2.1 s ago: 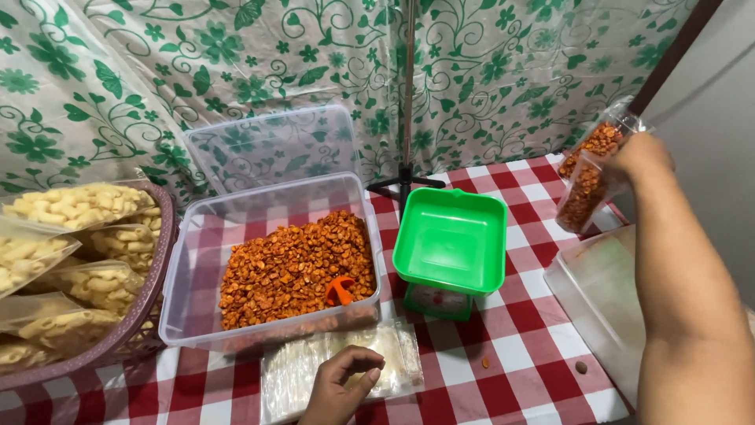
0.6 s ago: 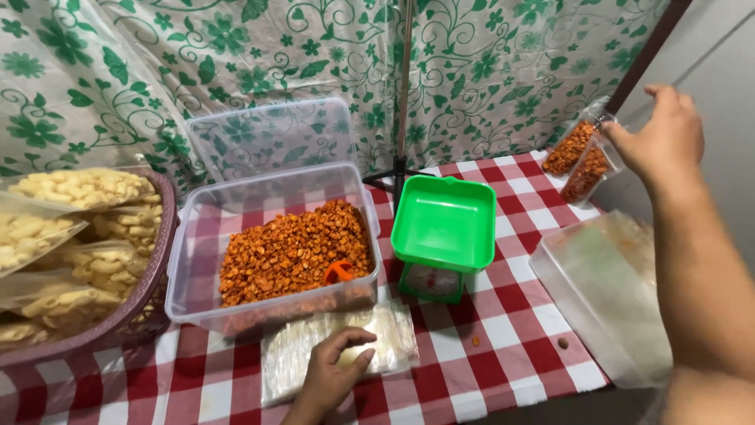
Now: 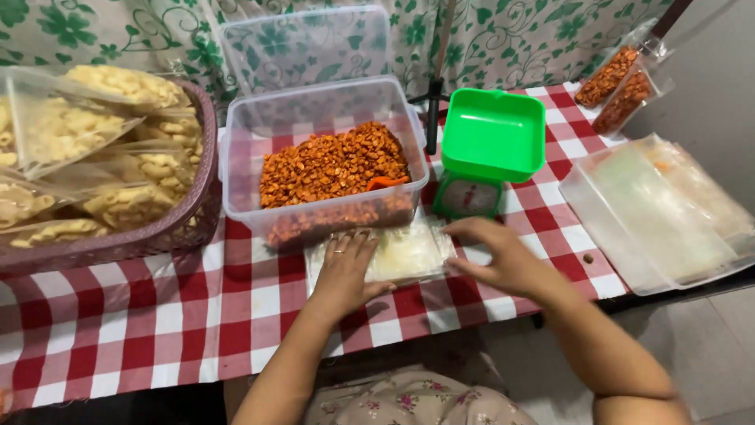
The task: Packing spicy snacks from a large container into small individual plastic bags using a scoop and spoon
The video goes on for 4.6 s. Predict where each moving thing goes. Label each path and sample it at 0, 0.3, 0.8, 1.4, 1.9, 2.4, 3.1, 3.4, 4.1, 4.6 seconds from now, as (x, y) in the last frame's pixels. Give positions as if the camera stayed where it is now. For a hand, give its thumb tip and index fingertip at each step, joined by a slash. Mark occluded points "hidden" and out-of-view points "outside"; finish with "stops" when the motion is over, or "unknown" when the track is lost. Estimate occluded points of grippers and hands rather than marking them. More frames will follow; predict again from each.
empty clear plastic bag: hidden hidden (408, 231) (344, 304) (372, 295) (376, 300) (377, 300) (370, 290) (366, 274) (352, 268)
left hand: (389, 286)/(377, 240) (383, 291)/(376, 252) (380, 287)/(334, 228) (393, 331)/(317, 256) (400, 313)/(360, 253) (409, 327)/(359, 254) (407, 321)/(360, 252) (395, 301)/(364, 253) (373, 289)/(362, 258) (371, 278)/(365, 249)
right hand: (450, 260)/(445, 231) (404, 288)/(394, 255) (418, 255)/(409, 244) (393, 311)/(373, 275) (386, 290)/(374, 268) (392, 285)/(373, 277) (387, 286)/(369, 278) (380, 293)/(371, 268) (387, 268)/(382, 260) (384, 269)/(373, 259)

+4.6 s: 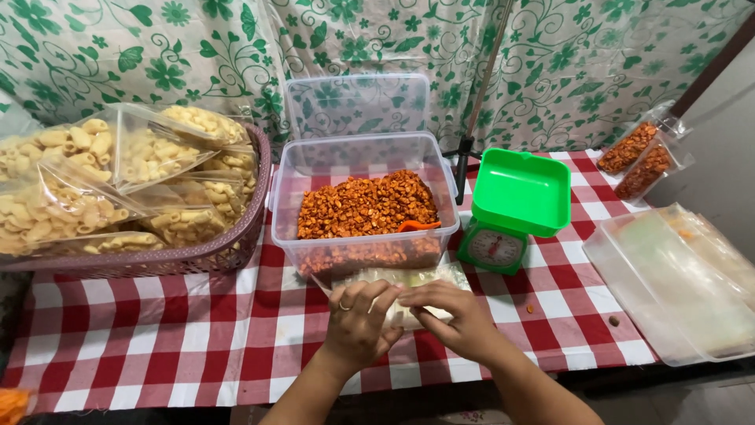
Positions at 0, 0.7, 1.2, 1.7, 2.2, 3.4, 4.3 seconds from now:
left hand: (400, 319)/(397, 289) (400, 328)/(396, 299) (375, 314)/(374, 294) (365, 308)/(361, 290) (360, 301)/(354, 295) (330, 300)/(320, 282) (324, 301)/(323, 296)
right hand: (414, 311)/(404, 300) (394, 336)/(392, 304) (397, 335)/(390, 303) (406, 331)/(400, 298) (410, 329)/(404, 297) (405, 318)/(403, 287) (401, 328)/(397, 300)

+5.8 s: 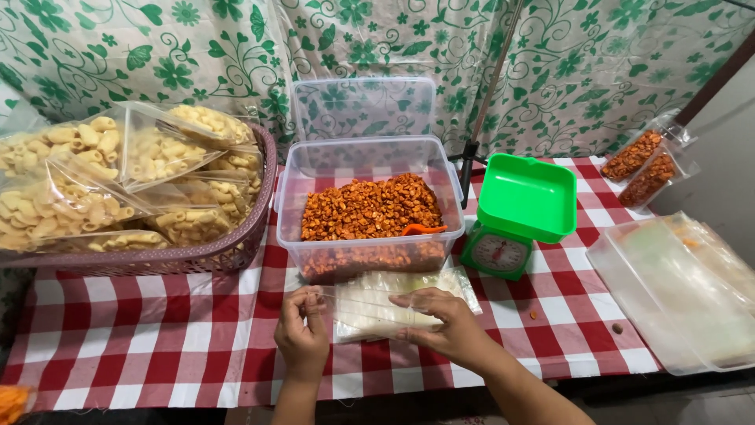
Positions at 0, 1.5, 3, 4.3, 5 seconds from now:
empty clear plastic bag: (368, 311) (369, 307) (374, 296) (371, 302) (368, 304)
left hand: (310, 299)/(313, 299) (313, 291)/(316, 287) (324, 301)/(329, 295) (316, 290)/(316, 286) (312, 289)/(316, 292)
right hand: (398, 338)/(392, 300) (402, 331)/(397, 296) (405, 319)/(402, 287) (397, 329)/(394, 296) (393, 330)/(390, 294)

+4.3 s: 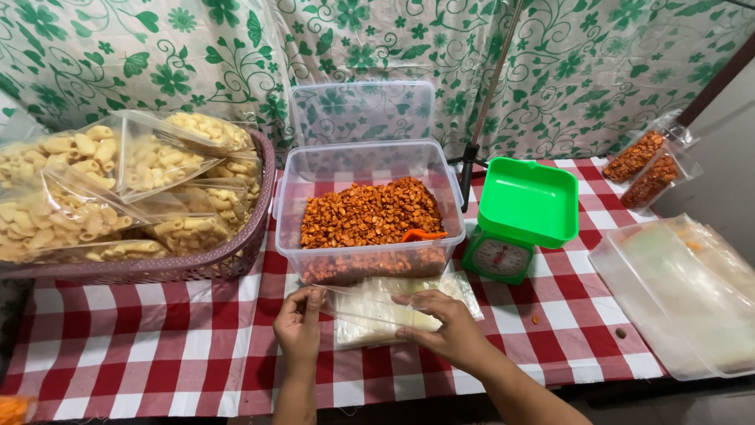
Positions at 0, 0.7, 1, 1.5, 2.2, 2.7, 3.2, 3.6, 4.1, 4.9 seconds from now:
empty clear plastic bag: (372, 308) (368, 310) (370, 305) (368, 309) (351, 291) (364, 277) (366, 273) stops
orange plastic scoop: (422, 235) (422, 235) (422, 235) (422, 235) (422, 235) (408, 237) (407, 234) (407, 234) (409, 230) (414, 223)
left hand: (316, 295)/(316, 291) (311, 295)/(316, 298) (322, 307)/(300, 289) (398, 320)/(385, 285) (380, 303)/(356, 250) (398, 291)/(369, 244) (397, 281)/(369, 241) stops
right hand: (397, 336)/(394, 302) (393, 336)/(391, 300) (397, 331)/(394, 297) (391, 323)/(385, 307) (429, 262)/(422, 236) (412, 240)/(409, 236) (408, 235)/(411, 237) (409, 234)/(410, 236) (407, 234)/(410, 233) (407, 225)/(414, 233)

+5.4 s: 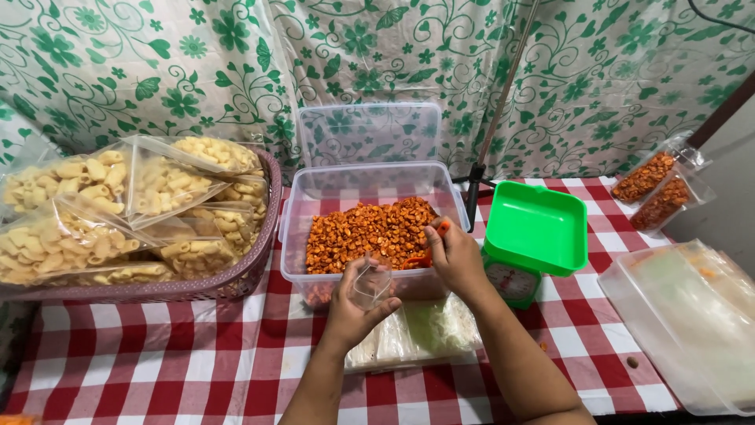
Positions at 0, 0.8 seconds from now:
empty clear plastic bag: (373, 293) (397, 277)
left hand: (406, 305)/(382, 267) (435, 277)/(411, 235)
right hand: (426, 229)/(427, 232) (436, 224)/(443, 214)

